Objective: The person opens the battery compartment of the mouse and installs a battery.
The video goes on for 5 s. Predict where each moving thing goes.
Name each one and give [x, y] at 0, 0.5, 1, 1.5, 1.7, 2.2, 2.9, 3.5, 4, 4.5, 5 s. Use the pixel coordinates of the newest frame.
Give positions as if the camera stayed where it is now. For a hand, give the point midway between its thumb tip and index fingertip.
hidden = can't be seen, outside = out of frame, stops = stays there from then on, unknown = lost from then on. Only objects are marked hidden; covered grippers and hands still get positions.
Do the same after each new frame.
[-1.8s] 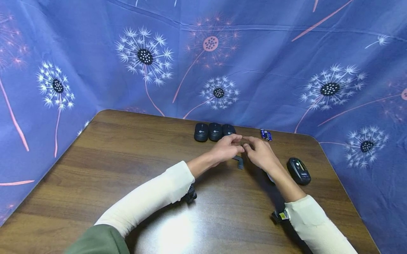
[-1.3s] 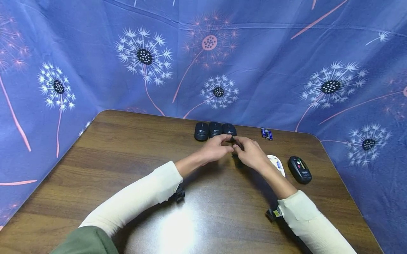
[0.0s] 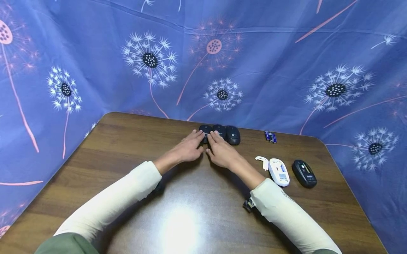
black wireless mouse: [205, 134] [203, 134] [195, 134] [194, 134] [194, 135] [195, 139] [198, 140] [204, 143] [204, 146] [206, 147] [206, 150]
left hand: [207, 141] [204, 142] [197, 142] [195, 139] [194, 140] [193, 140] [197, 140] [201, 140] [204, 141] [208, 141] [209, 143]
right hand: [211, 142] [208, 143] [200, 141] [201, 137] [201, 137] [203, 139] [206, 139] [210, 139] [211, 141] [212, 139] [211, 143]

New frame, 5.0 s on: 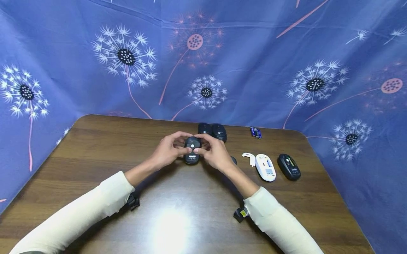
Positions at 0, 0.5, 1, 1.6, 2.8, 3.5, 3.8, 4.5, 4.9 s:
black battery cover: [193, 141] [196, 140] [198, 137] [204, 135] [219, 149] [228, 163] [232, 166] [237, 176] [235, 176]
right hand: [197, 143] [200, 143] [200, 139] [206, 137] [223, 151] [232, 164] [236, 168] [240, 178] [239, 179]

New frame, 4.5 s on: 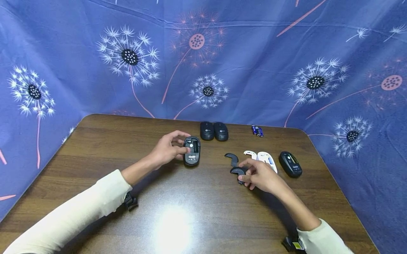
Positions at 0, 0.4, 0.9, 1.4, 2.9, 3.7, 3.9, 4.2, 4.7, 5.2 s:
right hand: [242, 175] [240, 176] [242, 172] [250, 157] [269, 137] [268, 135] [268, 134] stops

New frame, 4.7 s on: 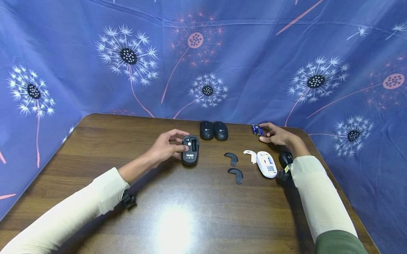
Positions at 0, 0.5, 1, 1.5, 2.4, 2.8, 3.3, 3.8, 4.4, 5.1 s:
black wireless mouse: [189, 150] [191, 151] [190, 150] [190, 149] [194, 150] [194, 150] [194, 151] [195, 151] [197, 151] [198, 153]
blue AA battery: [261, 131] [262, 132] [270, 134] [269, 137] [265, 133] [257, 135] [246, 138] [241, 138] [229, 139] [218, 142]
left hand: [192, 143] [192, 143] [192, 142] [192, 141] [195, 142] [196, 143] [196, 142] [196, 142] [198, 143] [200, 144]
right hand: [265, 131] [268, 131] [277, 133] [274, 135] [270, 130] [262, 132] [252, 135] [246, 136] [235, 136] [223, 138]

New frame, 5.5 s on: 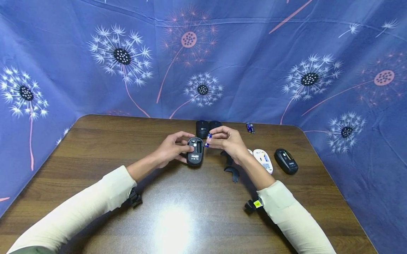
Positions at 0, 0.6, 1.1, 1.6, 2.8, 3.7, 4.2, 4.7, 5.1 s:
black wireless mouse: [195, 152] [195, 152] [195, 152] [196, 151] [196, 152] [200, 155] [203, 159] [207, 164] [210, 167]
blue AA battery: [208, 140] [201, 140] [200, 145] [200, 145] [201, 146] [206, 151] [208, 153] [212, 158] [214, 161]
left hand: [197, 144] [197, 144] [198, 144] [198, 143] [199, 143] [203, 147] [205, 151] [210, 156] [213, 159]
right hand: [213, 137] [205, 137] [203, 141] [202, 139] [202, 140] [207, 144] [212, 151] [216, 157] [220, 159]

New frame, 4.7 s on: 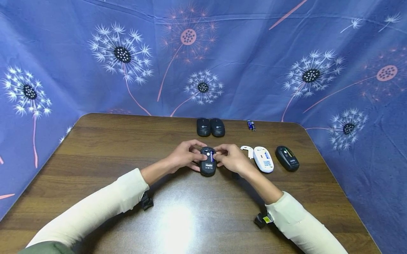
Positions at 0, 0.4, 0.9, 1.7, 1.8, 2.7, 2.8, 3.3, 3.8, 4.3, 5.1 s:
black wireless mouse: [208, 162] [211, 164] [215, 166] stops
black wireless mouse: [203, 127] [203, 127] [203, 127] [203, 127] [203, 127] [203, 127] [203, 127] [203, 128] [198, 127] [194, 128] [194, 128]
blue AA battery: [212, 156] [215, 159] [219, 160] [220, 162] [220, 162] [220, 162] [220, 162] [220, 162] [220, 162] [220, 162] hidden
left hand: [211, 154] [214, 157] [218, 159] [216, 153] [215, 150] [206, 134] [206, 134] [205, 135] [199, 135] [196, 135] [194, 130]
right hand: [217, 154] [220, 157] [225, 159] [226, 153] [227, 149] [215, 131] [214, 132] [210, 135] [204, 135] [199, 135] [201, 131]

